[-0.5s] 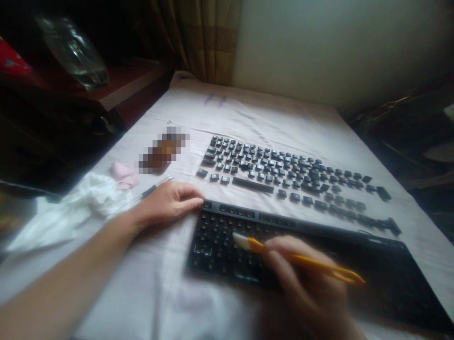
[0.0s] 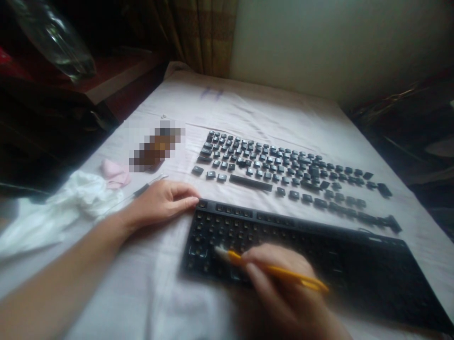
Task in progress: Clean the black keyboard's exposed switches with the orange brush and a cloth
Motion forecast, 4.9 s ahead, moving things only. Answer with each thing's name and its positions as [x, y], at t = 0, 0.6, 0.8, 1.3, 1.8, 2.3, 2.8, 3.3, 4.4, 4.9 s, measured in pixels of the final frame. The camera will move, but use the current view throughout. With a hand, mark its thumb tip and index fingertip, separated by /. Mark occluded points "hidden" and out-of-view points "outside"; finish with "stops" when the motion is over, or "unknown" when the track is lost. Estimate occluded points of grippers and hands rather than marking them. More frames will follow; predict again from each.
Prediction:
orange brush: [270, 269] [265, 271] [263, 276] [264, 277] [284, 264] [280, 272] [293, 271] [274, 277] [301, 278] [299, 278]
right hand: [257, 262]/[247, 266] [252, 262]/[245, 269] [248, 266]/[241, 273] [249, 268]/[242, 274] [264, 259]/[258, 262] [264, 262]/[258, 270] [270, 262]/[263, 268] [257, 267]/[252, 274] [277, 268]/[276, 280] [277, 269]/[274, 280]

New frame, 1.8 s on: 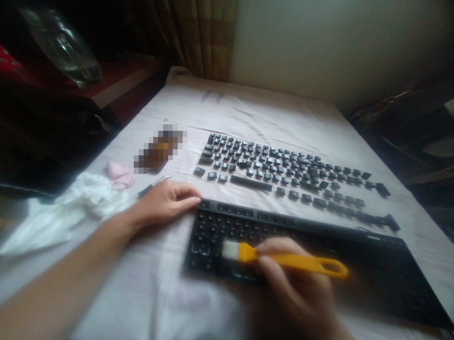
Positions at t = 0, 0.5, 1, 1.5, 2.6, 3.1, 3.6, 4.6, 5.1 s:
orange brush: [284, 260] [280, 267] [292, 266] [274, 272] [299, 273] [298, 273] [312, 272] [313, 273] [304, 275]
right hand: [264, 255]/[259, 258] [264, 258]/[259, 265] [270, 258]/[264, 263] [258, 263]/[253, 270] [277, 264]/[276, 276] [276, 265]/[274, 275] [286, 263]/[284, 270] [288, 263]/[288, 276] [283, 268]/[282, 279]

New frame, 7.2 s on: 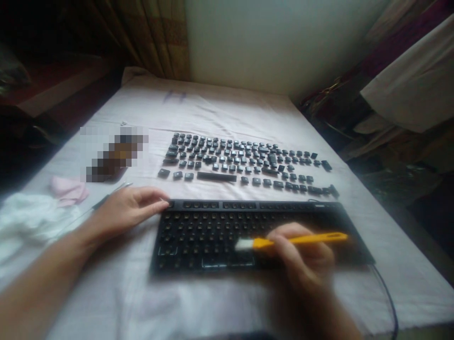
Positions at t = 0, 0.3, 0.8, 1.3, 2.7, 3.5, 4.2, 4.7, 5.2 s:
orange brush: [291, 240] [290, 251] [280, 250] [280, 248] [290, 245] [310, 244] [285, 245] [285, 244] [310, 243]
left hand: [165, 205]/[165, 202] [167, 204]/[166, 202] [167, 202]/[164, 204] [167, 201]/[164, 203] [164, 198]/[160, 199] [157, 194]/[153, 195] stops
right hand: [272, 237]/[272, 247] [272, 245]/[272, 252] [266, 247]/[265, 255] [263, 245]/[263, 255] [273, 240]/[272, 250] [289, 236]/[287, 245] [268, 241]/[268, 251] [268, 240]/[267, 250] [292, 235]/[290, 246]

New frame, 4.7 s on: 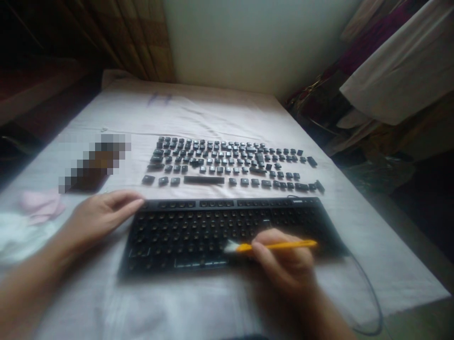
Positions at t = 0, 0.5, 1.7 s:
orange brush: [271, 246] [295, 243] [290, 243]
right hand: [254, 243]/[254, 253] [277, 236]/[276, 247] [274, 236]/[273, 248]

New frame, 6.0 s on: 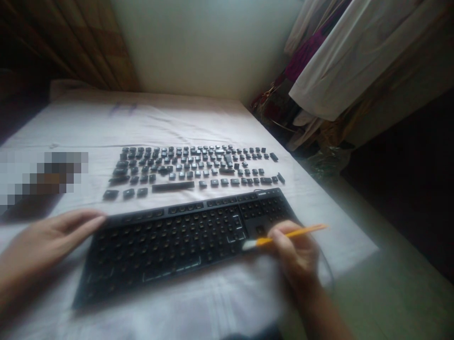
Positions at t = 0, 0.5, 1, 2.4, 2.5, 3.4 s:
orange brush: [285, 235] [284, 227] [271, 222] [262, 217] [259, 219] [256, 220]
right hand: [274, 229]/[272, 242] [275, 218]/[272, 230] [263, 216]/[260, 227] [254, 218]/[252, 221] [250, 223]/[250, 224] [249, 223]/[246, 226]

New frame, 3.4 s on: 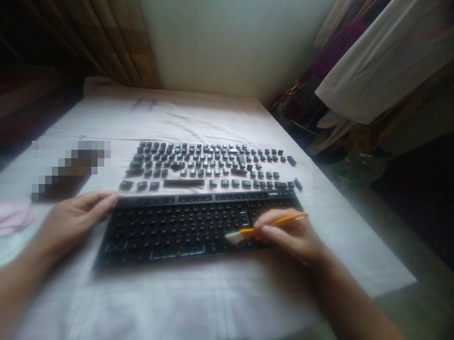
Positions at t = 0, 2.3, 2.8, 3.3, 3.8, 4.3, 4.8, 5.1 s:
orange brush: [266, 227] [243, 228] [245, 226] [244, 229] [242, 234] [240, 234] [215, 239] [208, 242]
right hand: [259, 229]/[255, 232] [234, 232]/[232, 237] [238, 229]/[235, 234] [237, 232]/[232, 238] [234, 235]/[230, 242] [232, 234]/[227, 241] [206, 241]/[194, 248] [200, 242]/[190, 252]

